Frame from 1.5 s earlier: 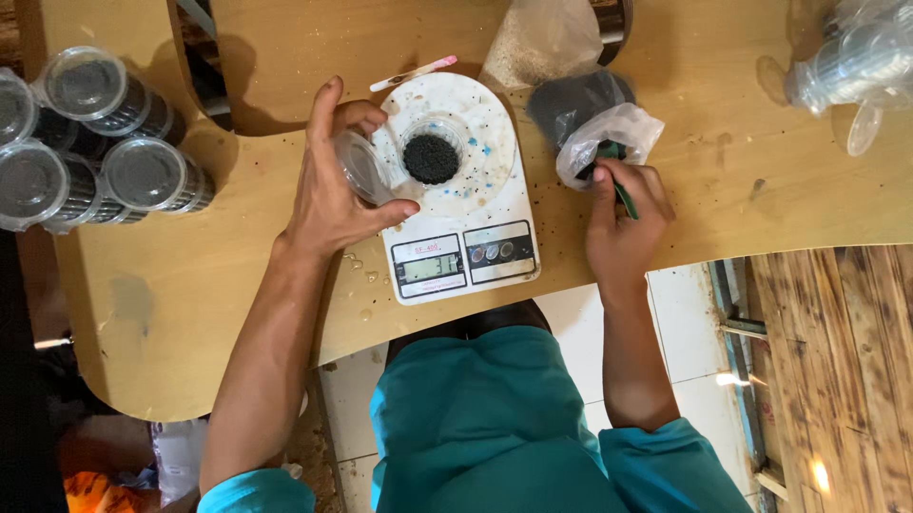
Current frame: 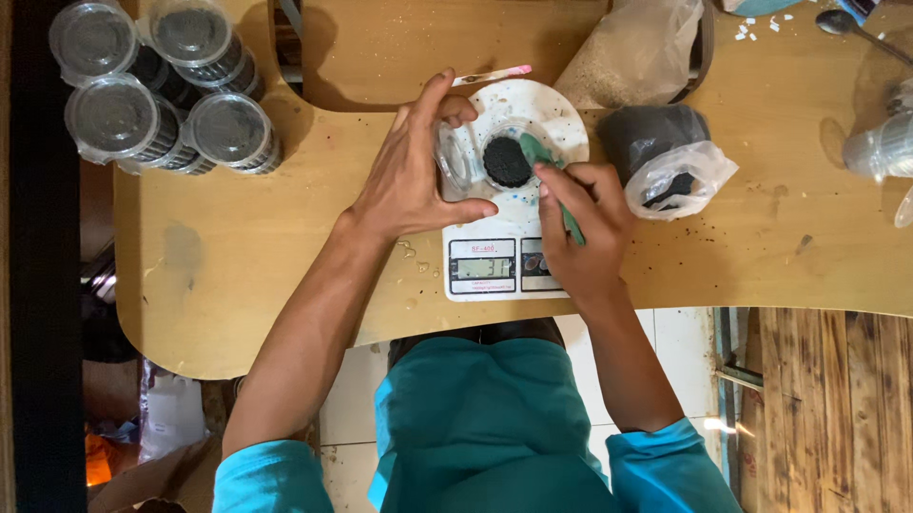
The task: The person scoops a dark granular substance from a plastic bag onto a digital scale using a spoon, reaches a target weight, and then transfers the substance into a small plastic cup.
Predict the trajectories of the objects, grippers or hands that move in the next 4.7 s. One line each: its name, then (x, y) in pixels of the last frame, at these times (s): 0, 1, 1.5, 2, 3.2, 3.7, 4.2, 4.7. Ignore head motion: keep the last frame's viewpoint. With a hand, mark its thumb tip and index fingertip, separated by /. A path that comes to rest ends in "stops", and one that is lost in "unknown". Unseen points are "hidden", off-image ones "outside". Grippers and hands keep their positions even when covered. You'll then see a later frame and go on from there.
green plastic spoon: (552, 182) (686, 228) (677, 219) (683, 215) (551, 190) (722, 210) (701, 224) (684, 210)
right hand: (551, 184)/(540, 166) (678, 210)/(662, 215) (665, 200)/(655, 196) (668, 207)/(667, 191) (554, 191)/(538, 179) (723, 219)/(712, 205) (709, 212)/(688, 224) (665, 198)/(662, 195)

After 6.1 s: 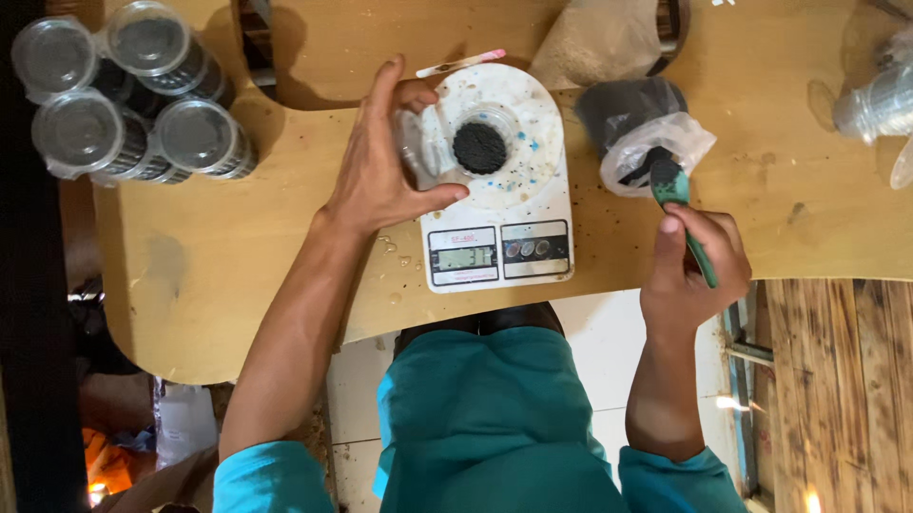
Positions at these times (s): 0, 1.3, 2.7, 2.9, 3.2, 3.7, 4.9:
green plastic spoon: (685, 219) (715, 215) (678, 197) (683, 207) (692, 219) (528, 175) (696, 210)
right hand: (674, 215)/(668, 209) (731, 203)/(700, 210) (664, 195)/(665, 183) (671, 207)/(670, 198) (678, 213)/(677, 205) (525, 175)/(514, 161) (681, 202)/(683, 200)

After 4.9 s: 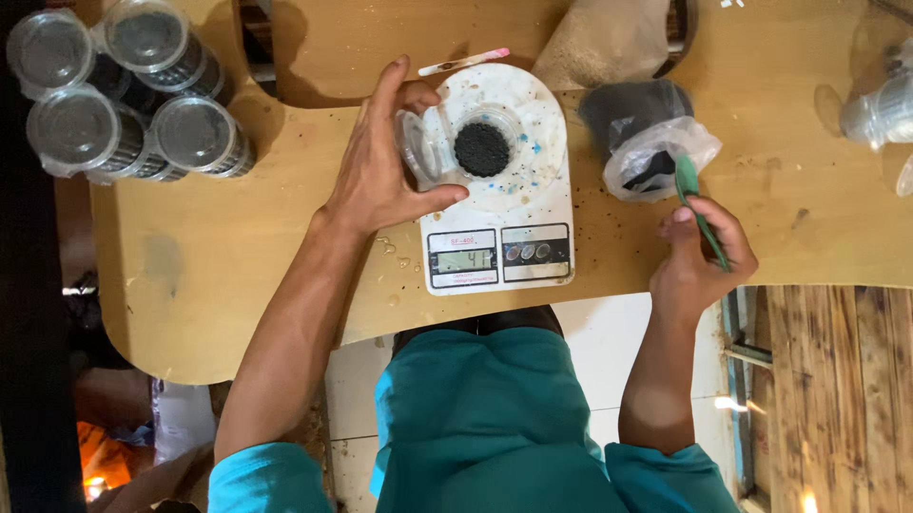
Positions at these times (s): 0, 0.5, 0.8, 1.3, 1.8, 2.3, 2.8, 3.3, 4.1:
green plastic spoon: (700, 214) (686, 209) (670, 193) (673, 192) (683, 209) (650, 217) (522, 174) (590, 188) (699, 210)
right hand: (686, 206)/(688, 203) (669, 202)/(670, 196) (647, 184)/(645, 176) (659, 177)/(655, 168) (670, 206)/(673, 197) (628, 210)/(630, 202) (514, 172)/(508, 160) (574, 187)/(581, 167) (686, 207)/(683, 203)

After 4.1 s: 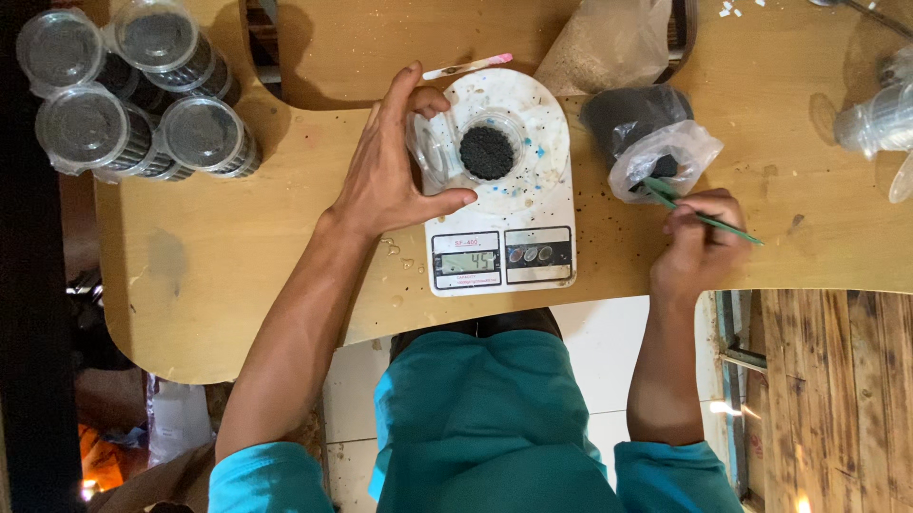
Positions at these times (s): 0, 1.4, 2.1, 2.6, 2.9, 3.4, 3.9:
green plastic spoon: (698, 214) (669, 199) (684, 227) (564, 191) (521, 180) (546, 183) (713, 196)
right hand: (684, 211)/(682, 207) (657, 188)/(657, 174) (675, 220)/(673, 210) (548, 188)/(547, 171) (511, 175)/(505, 164) (537, 181)/(538, 165) (703, 189)/(700, 180)

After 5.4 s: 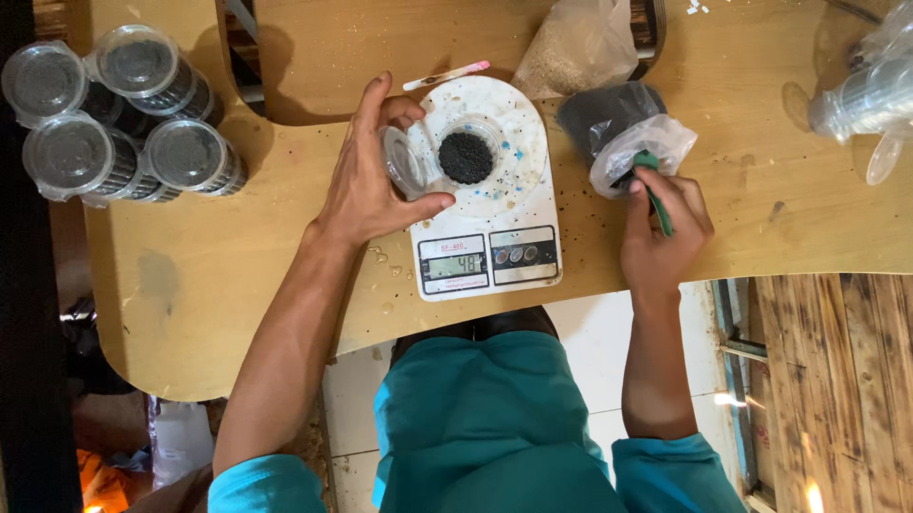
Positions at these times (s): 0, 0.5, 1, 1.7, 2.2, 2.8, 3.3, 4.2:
green plastic spoon: (653, 192) (676, 226) (510, 180) (565, 162) (590, 177) (690, 199) (656, 182) (637, 212)
left hand: (454, 198)/(384, 79) (455, 199)/(386, 82) (452, 204)/(380, 80) (438, 214)/(381, 84) (432, 220)/(373, 82) (433, 217)/(364, 81) (432, 216)/(365, 80) (401, 201)/(357, 78)
right hand: (640, 183)/(638, 169) (663, 216)/(659, 206) (512, 178)/(491, 165) (553, 164)/(549, 149) (576, 181)/(573, 167) (683, 203)/(676, 199) (641, 172)/(639, 160) (614, 209)/(618, 197)

